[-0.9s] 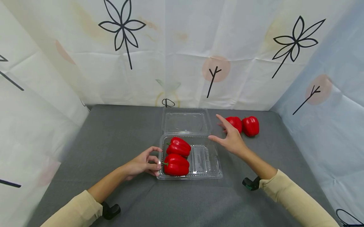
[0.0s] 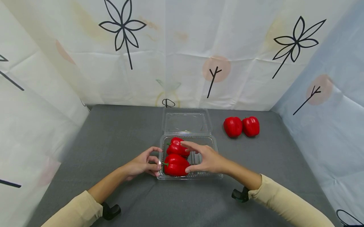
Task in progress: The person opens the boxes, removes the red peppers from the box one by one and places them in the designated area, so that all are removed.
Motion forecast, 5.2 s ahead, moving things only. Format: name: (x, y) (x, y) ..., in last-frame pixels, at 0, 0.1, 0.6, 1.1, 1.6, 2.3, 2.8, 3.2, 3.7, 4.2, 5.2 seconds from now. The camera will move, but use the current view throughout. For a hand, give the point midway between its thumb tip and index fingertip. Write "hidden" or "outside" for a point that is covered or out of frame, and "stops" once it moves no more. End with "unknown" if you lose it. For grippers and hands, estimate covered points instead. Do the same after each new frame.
red bell pepper: (177, 165) (177, 165) (177, 165) (177, 165) (176, 164) (177, 164) (176, 163) (176, 161) (178, 158) (195, 150) (235, 144)
right hand: (182, 157) (181, 160) (176, 166) (175, 166) (174, 165) (175, 165) (176, 163) (178, 161) (181, 158) (196, 149) (235, 142)

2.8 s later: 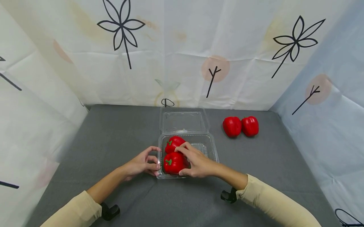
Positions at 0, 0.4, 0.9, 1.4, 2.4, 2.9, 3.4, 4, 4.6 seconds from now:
red bell pepper: (175, 163) (175, 161) (177, 158) (195, 150) (235, 144) (248, 144) (256, 145) stops
right hand: (175, 163) (177, 161) (180, 158) (195, 149) (235, 142) (248, 140) (257, 141) (259, 141) (259, 137)

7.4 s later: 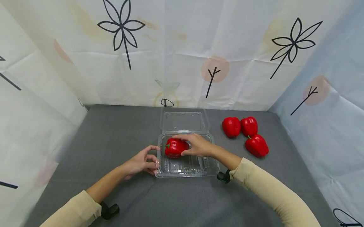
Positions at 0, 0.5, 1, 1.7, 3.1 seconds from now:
red bell pepper: (177, 148) (189, 147) (207, 143) (231, 139) (235, 146)
right hand: (176, 146) (189, 147) (207, 143) (235, 137) (237, 147)

